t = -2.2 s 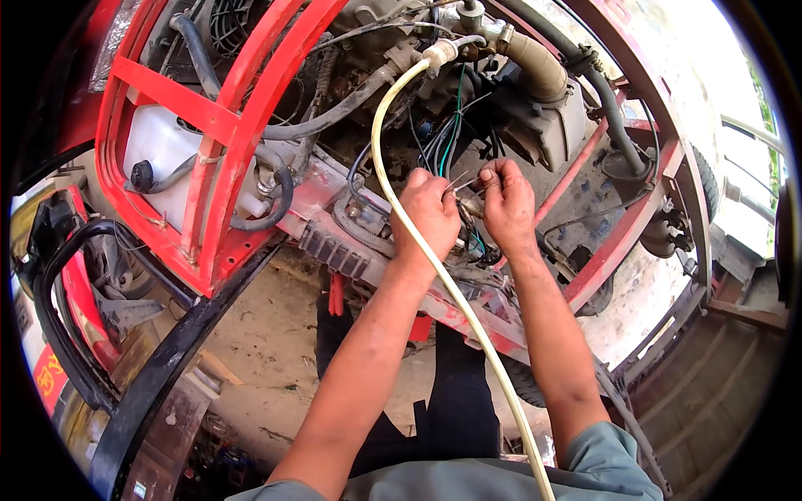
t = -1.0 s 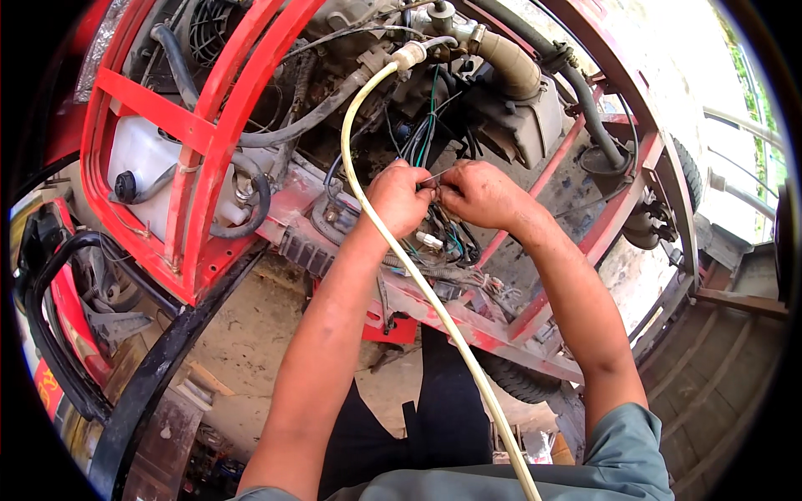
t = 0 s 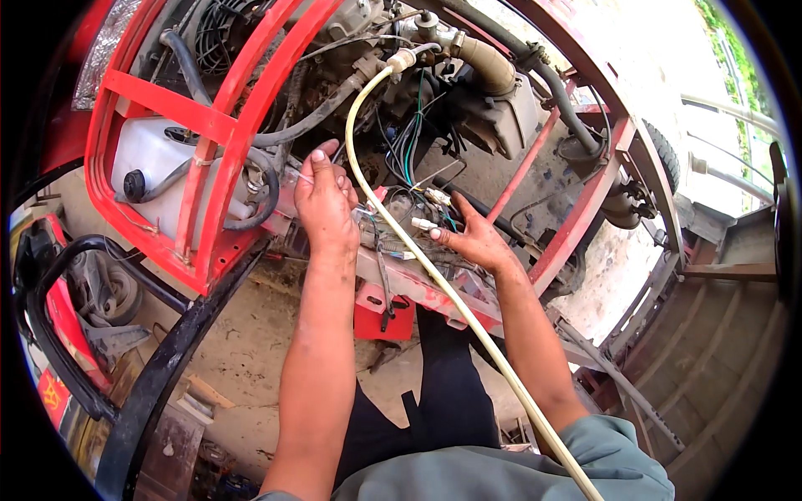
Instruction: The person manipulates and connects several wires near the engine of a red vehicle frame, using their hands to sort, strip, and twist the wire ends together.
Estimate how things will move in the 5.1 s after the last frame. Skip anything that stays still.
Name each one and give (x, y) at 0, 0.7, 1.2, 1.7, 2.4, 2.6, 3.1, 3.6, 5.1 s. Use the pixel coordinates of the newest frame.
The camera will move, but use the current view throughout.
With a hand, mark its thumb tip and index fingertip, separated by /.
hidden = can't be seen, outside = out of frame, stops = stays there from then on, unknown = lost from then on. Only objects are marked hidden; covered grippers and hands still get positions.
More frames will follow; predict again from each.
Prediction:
short thin pale wire piece: (302, 174) (335, 311) (337, 333) (338, 350) hidden hidden hidden hidden (350, 177)
left hand: (318, 150)/(337, 144) (312, 256)/(331, 253) (334, 316)/(340, 306) (324, 336)/(337, 331) (339, 270)/(344, 269) (348, 264)/(352, 258) (355, 188)/(360, 175) (346, 187)/(347, 174) (347, 186)/(345, 179)
right hand: (433, 234)/(458, 191) (444, 223)/(464, 187) (490, 242)/(502, 229) (496, 274)/(502, 268) (491, 282)/(496, 274) (493, 280)/(497, 276) (492, 281)/(494, 283) (482, 221)/(476, 203) (454, 245)/(452, 234)

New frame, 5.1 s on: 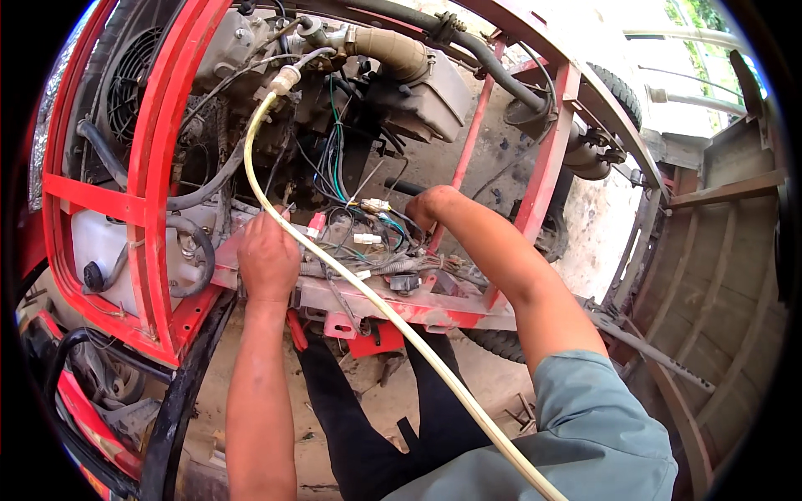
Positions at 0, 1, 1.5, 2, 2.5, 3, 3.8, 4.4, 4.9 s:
short thin pale wire piece: (286, 209) (289, 207) (296, 202) (293, 203) hidden hidden hidden (298, 196) (297, 192)
black electrical module with wired connector: hidden hidden hidden (476, 229) (475, 269) (460, 264) (460, 247) (469, 262) (460, 258)
right hand: (421, 244)/(417, 233) (465, 212)/(460, 200) (451, 247)/(444, 240) (473, 228)/(479, 219) (472, 271)/(474, 259) (459, 278)/(463, 249) (463, 260)/(472, 228) (476, 237)/(466, 248) (463, 236)/(464, 237)

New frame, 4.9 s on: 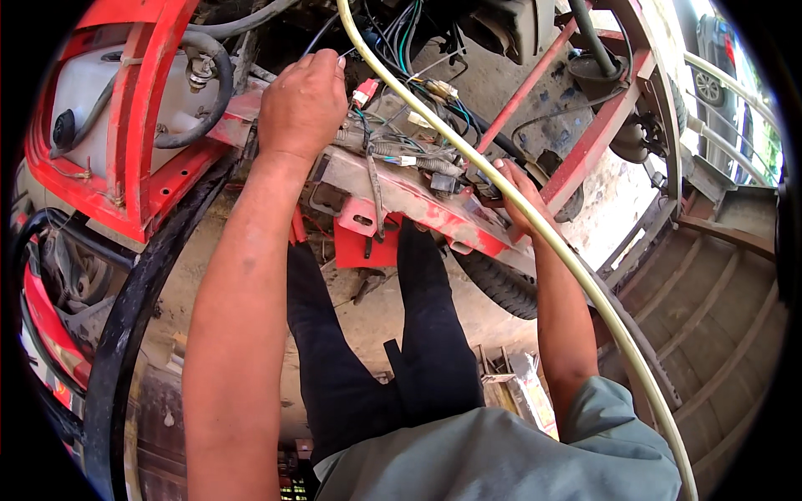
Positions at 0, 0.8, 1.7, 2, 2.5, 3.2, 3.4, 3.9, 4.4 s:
black electrical module with wired connector: (486, 183) (480, 179) (483, 172) (485, 171) (483, 172) (477, 184) (479, 183) (495, 129) (483, 147)
left hand: (342, 63)/(329, 71) (340, 62)/(327, 69) (342, 60)/(330, 66) (342, 61)/(331, 68) (342, 59)/(331, 65) (339, 62)/(326, 69) (332, 67)/(324, 67) (344, 74)/(337, 72) (435, 184)/(440, 167)
right hand: (499, 161)/(494, 164) (495, 175)/(496, 178) (492, 183)/(494, 159) (493, 180)/(494, 159) (494, 176)/(491, 155) (485, 199)/(488, 174) (483, 194)/(485, 173) (482, 135)/(500, 131) (466, 178)/(496, 131)

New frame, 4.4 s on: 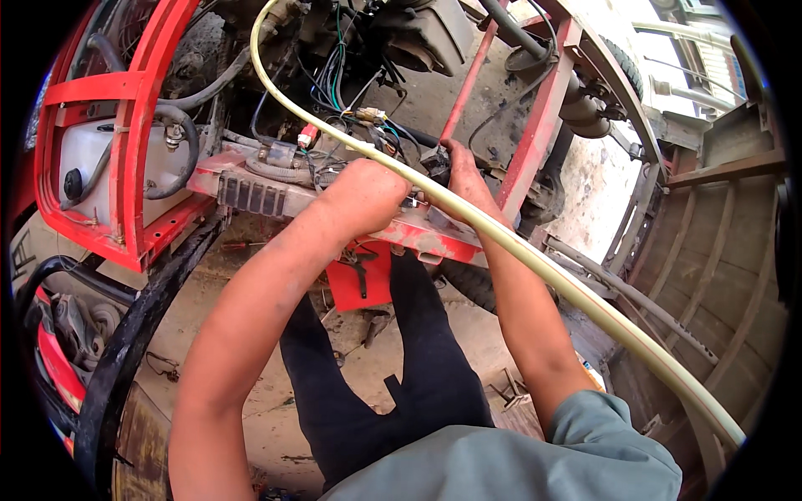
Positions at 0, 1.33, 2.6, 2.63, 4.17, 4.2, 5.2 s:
short thin pale wire piece: hidden hidden (265, 173) (263, 178) (264, 133) (265, 133) (252, 134)
black electrical module with wired connector: (436, 160) (429, 146) (442, 177) (443, 177) (443, 200) (442, 197) (463, 186)
left hand: (392, 203)/(394, 187) (410, 202)/(414, 195) (264, 148)/(264, 135) (256, 153)/(257, 139) (251, 139)/(249, 127) (251, 139)/(250, 127) (242, 140)/(242, 127)
right hand: (427, 194)/(446, 142) (422, 176)/(436, 139) (449, 193)/(443, 167) (450, 193)/(445, 167) (458, 214)/(442, 190) (455, 213)/(444, 187) (462, 190)/(459, 177)

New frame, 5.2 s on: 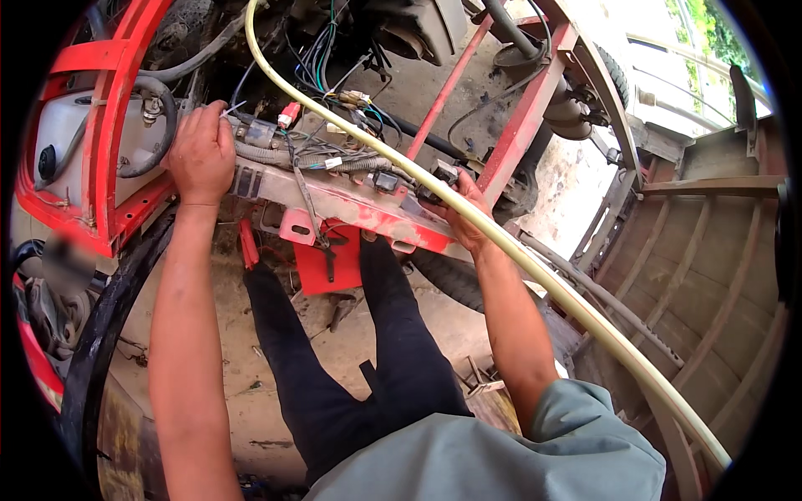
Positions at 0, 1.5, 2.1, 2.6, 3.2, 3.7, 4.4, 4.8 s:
black electrical module with wired connector: (442, 177) (446, 167) (445, 164) (446, 166) (456, 177) (423, 180) (441, 135) (444, 136)
right hand: (442, 180)/(439, 167) (470, 150)/(460, 149) (466, 156)/(459, 143) (467, 154)/(458, 143) (456, 172)/(452, 152) (421, 190)/(413, 161) (429, 120)/(438, 119) (430, 130)/(448, 121)

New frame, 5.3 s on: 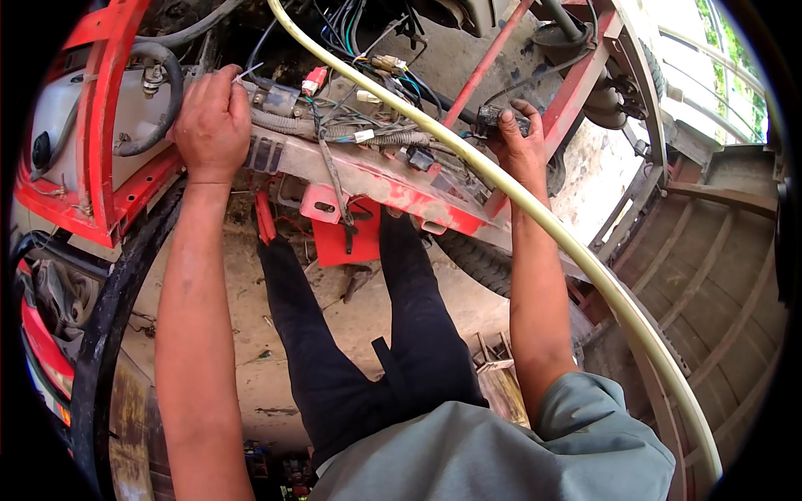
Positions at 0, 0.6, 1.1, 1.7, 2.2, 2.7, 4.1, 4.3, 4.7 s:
black electrical module with wired connector: (500, 121) (456, 146) (452, 154) (458, 161) (469, 162) (457, 154) (452, 158) stops
right hand: (505, 110)/(508, 106) (459, 151)/(466, 131) (462, 170)/(452, 138) (474, 178)/(457, 145) (493, 182)/(467, 139) (472, 171)/(464, 135) (462, 175)/(442, 136) (465, 178)/(441, 139) (465, 181)/(444, 141)

